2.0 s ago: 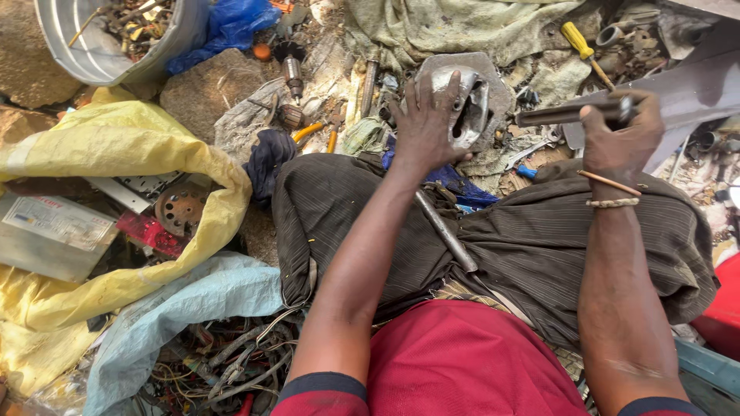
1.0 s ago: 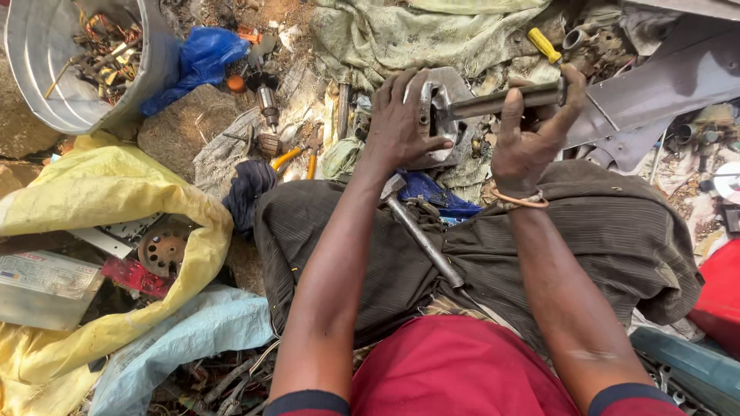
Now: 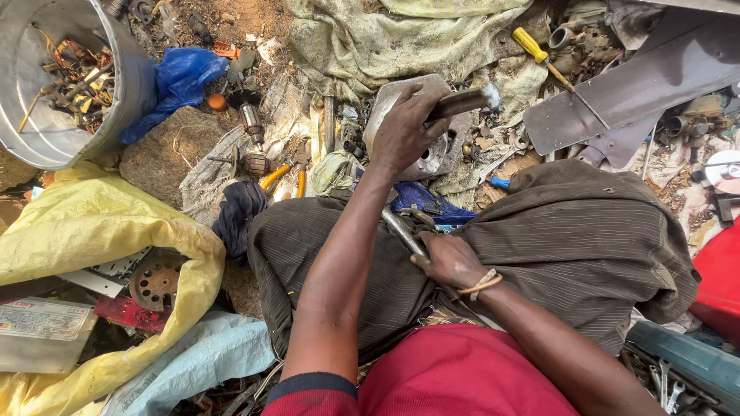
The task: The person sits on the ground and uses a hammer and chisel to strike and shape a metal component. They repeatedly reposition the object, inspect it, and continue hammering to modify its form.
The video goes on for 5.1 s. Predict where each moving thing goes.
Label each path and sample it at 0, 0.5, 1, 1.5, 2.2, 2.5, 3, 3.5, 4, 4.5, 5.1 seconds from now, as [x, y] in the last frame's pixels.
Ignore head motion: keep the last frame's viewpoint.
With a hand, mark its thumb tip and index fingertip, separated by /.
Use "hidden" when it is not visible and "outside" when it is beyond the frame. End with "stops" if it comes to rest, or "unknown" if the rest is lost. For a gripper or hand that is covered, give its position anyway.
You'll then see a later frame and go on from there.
dented metal dome casing: [407, 129] [407, 129] [407, 129] [407, 129] [407, 129] [407, 129] [407, 129] [407, 129] [395, 137] [458, 202] [450, 214]
long dark steel chisel: [454, 105] [450, 107] [454, 115] [451, 103] [416, 92] [430, 79] [385, 84] [277, 96] [304, 149] stops
metal-handled hammer: [407, 237] [417, 244] [536, 256] [541, 166] [533, 121] [654, 129] [540, 161] [481, 204] [483, 204] [492, 255] [492, 255]
left hand: [448, 120]/[445, 94] [441, 124]/[442, 96] [444, 125]/[448, 97] [440, 111]/[442, 86] [431, 103]/[426, 77] [428, 91]/[424, 70] [400, 78]/[400, 83] [292, 79]/[273, 88] [388, 154]/[348, 102] [434, 217]/[435, 132] [395, 153]/[447, 140]
right hand: [417, 261]/[428, 244] [404, 248]/[402, 226] [524, 269]/[538, 224] [536, 202]/[550, 198] [517, 157]/[534, 144] [571, 139]/[571, 143] [510, 179]/[516, 174] [464, 202]/[469, 203] [464, 184]/[482, 170] [548, 171]/[465, 145] [505, 238]/[551, 130]

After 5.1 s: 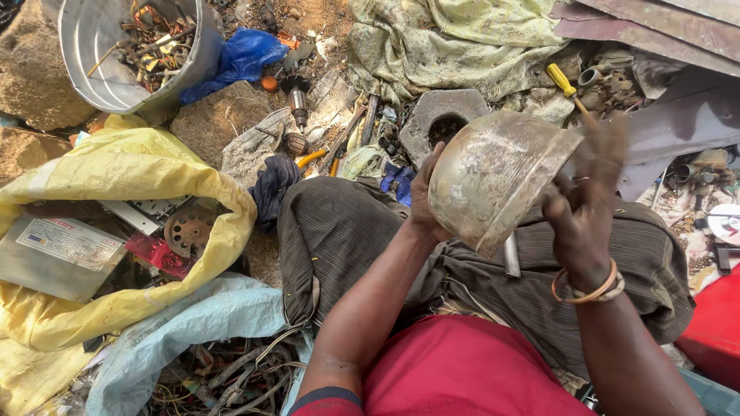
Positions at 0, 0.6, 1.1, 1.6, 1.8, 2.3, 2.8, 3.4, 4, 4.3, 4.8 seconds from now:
dented metal dome casing: [499, 181] [492, 222] [486, 227] [485, 233] [485, 235] [552, 173] [547, 163] [538, 169] [469, 145] [478, 134] [478, 134]
metal-handled hammer: [511, 254] [511, 254] [511, 254] [511, 254] [511, 254] [511, 254] [511, 254] [511, 254] [511, 254] [511, 254] [510, 214]
left hand: [436, 147]/[485, 142] [460, 193]/[490, 188] [451, 173]/[489, 184] [454, 182]/[486, 194] [454, 181]/[485, 195] [466, 173]/[476, 176] [504, 211]/[496, 179] [485, 203]/[487, 181] [417, 160]/[403, 133] [482, 186]/[473, 100] [506, 183]/[501, 116]
right hand: [541, 216]/[593, 128] [552, 197]/[539, 171] [535, 200]/[524, 172] [531, 215]/[518, 187] [533, 211]/[520, 186] [515, 170]/[490, 164] [518, 165]/[493, 170] [527, 148]/[500, 161] [513, 134]/[510, 142] [479, 159]/[467, 172] [510, 179]/[508, 182]

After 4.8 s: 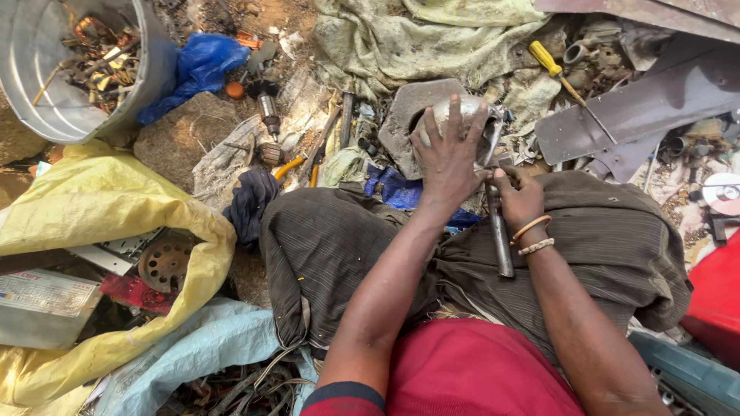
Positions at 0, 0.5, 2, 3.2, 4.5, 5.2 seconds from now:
dented metal dome casing: [458, 133] [447, 131] [427, 127] [487, 155] [463, 197] [465, 187]
metal-handled hammer: [497, 220] [506, 210] [477, 186] [490, 148] stops
left hand: [494, 174]/[483, 106] [456, 187]/[453, 101] [450, 176]/[440, 91] [422, 153]/[431, 106] [406, 174]/[451, 168] [402, 168]/[452, 161]
right hand: [498, 169]/[495, 171] [484, 190]/[483, 194] [466, 208]/[478, 207] [503, 189]/[503, 129] [498, 164]/[498, 148] [534, 190]/[530, 158]

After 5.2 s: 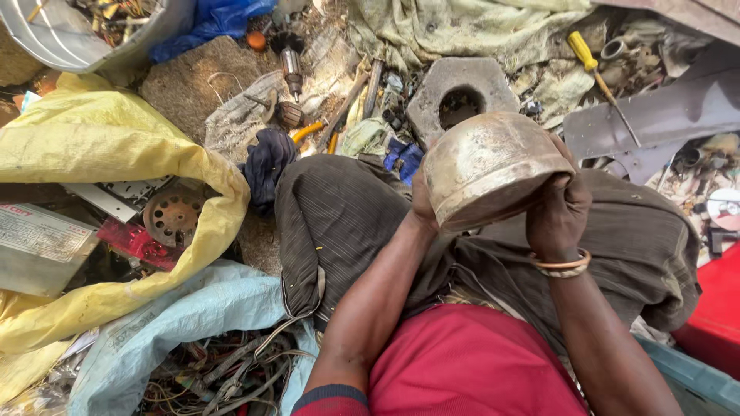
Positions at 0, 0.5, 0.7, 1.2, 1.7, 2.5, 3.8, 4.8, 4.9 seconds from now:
dented metal dome casing: [495, 171] [511, 222] [514, 218] [552, 197] [557, 200] [547, 195] [576, 181] [557, 191] [561, 186]
left hand: [429, 146]/[481, 144] [439, 161]/[479, 171] [442, 171]/[486, 165] [549, 274]/[539, 190] [533, 212]/[542, 201] [518, 225]/[524, 204] [502, 227]/[504, 207] [551, 264]/[548, 222] [545, 278]/[537, 227]
right hand: [571, 179]/[570, 147] [549, 189]/[538, 153] [545, 189]/[530, 159] [563, 180]/[542, 152] [566, 177]/[540, 151] [553, 171]/[520, 151] [546, 167]/[492, 164] [535, 169]/[481, 171] [537, 169]/[482, 171]

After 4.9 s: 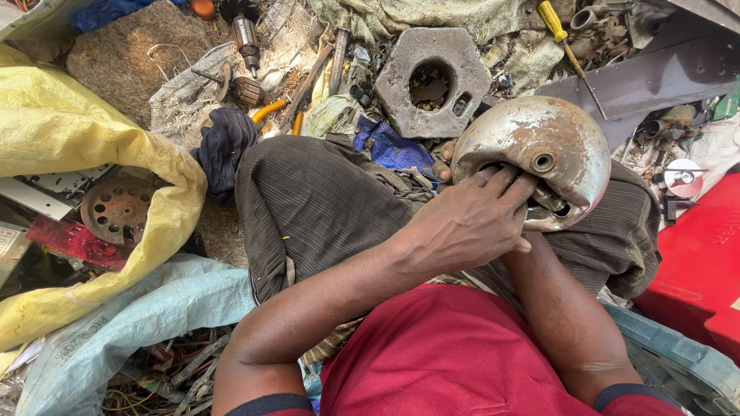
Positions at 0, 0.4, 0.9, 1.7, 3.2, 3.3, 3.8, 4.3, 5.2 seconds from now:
dented metal dome casing: [531, 162] [529, 165] [521, 169] [557, 166] [469, 193] [472, 197] [466, 198] [437, 210] [530, 151]
short steel punch rod: hidden hidden hidden [457, 176] [348, 70] stops
left hand: [516, 254]/[508, 204] [527, 246]/[523, 198] [513, 241]/[525, 201] [465, 187]/[464, 160] [417, 145]/[453, 145] [417, 157]/[450, 150] [413, 146]/[453, 150] [399, 148]/[449, 147] [524, 245]/[508, 198]
right hand: [507, 144]/[453, 149] [513, 141]/[455, 150] [516, 147]/[463, 141] [537, 148]/[481, 149] [527, 160]/[537, 145] [525, 158]/[537, 146] [525, 141]/[532, 141] [491, 173]/[498, 160] [503, 142]/[467, 141]

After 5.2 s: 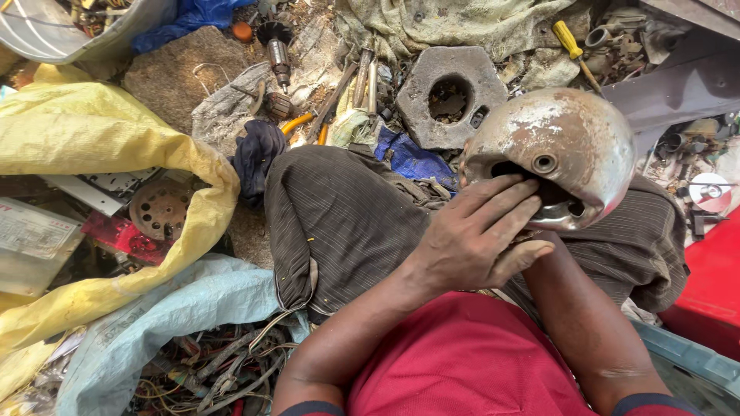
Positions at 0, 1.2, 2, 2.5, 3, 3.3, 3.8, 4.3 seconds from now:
dented metal dome casing: [548, 159] [467, 163] [550, 172] [517, 188] [514, 181] [501, 197] [444, 202] [469, 207]
left hand: [544, 247]/[526, 202] [519, 204]/[467, 182] [576, 263]/[532, 196] [520, 263]/[499, 185] [551, 221]/[496, 172] [543, 231]/[484, 199] [480, 270]/[431, 223] [480, 269]/[459, 224]
right hand: [522, 153]/[486, 153] [421, 176]/[413, 177] [514, 132]/[480, 119] [550, 144]/[496, 110] [557, 144]/[508, 115] [533, 160]/[488, 135] [478, 165]/[439, 149] [479, 176]/[446, 161]

